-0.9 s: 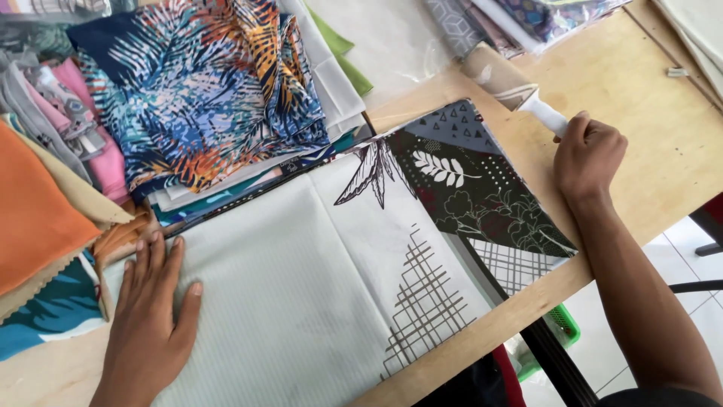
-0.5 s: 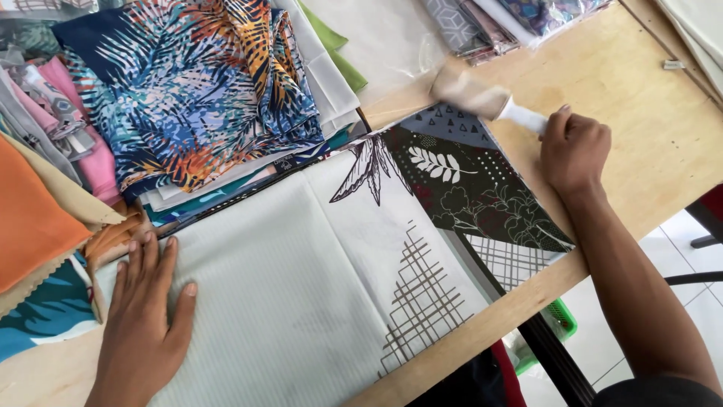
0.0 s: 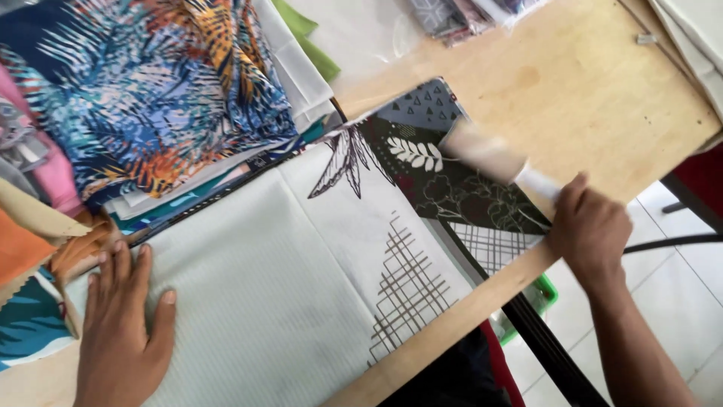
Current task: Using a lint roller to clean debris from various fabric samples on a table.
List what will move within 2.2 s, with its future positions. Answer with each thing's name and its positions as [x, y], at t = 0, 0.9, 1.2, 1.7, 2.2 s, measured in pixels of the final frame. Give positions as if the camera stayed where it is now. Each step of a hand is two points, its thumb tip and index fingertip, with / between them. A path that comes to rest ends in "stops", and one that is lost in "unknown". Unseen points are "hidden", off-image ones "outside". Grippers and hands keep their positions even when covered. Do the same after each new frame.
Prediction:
lint roller with white handle: [508, 167] [509, 164] [449, 233] [496, 197] [495, 182]
right hand: [570, 201]/[577, 185] [585, 185]/[581, 208] [535, 233]/[541, 252] [580, 216]/[579, 220] [576, 203]/[575, 208]

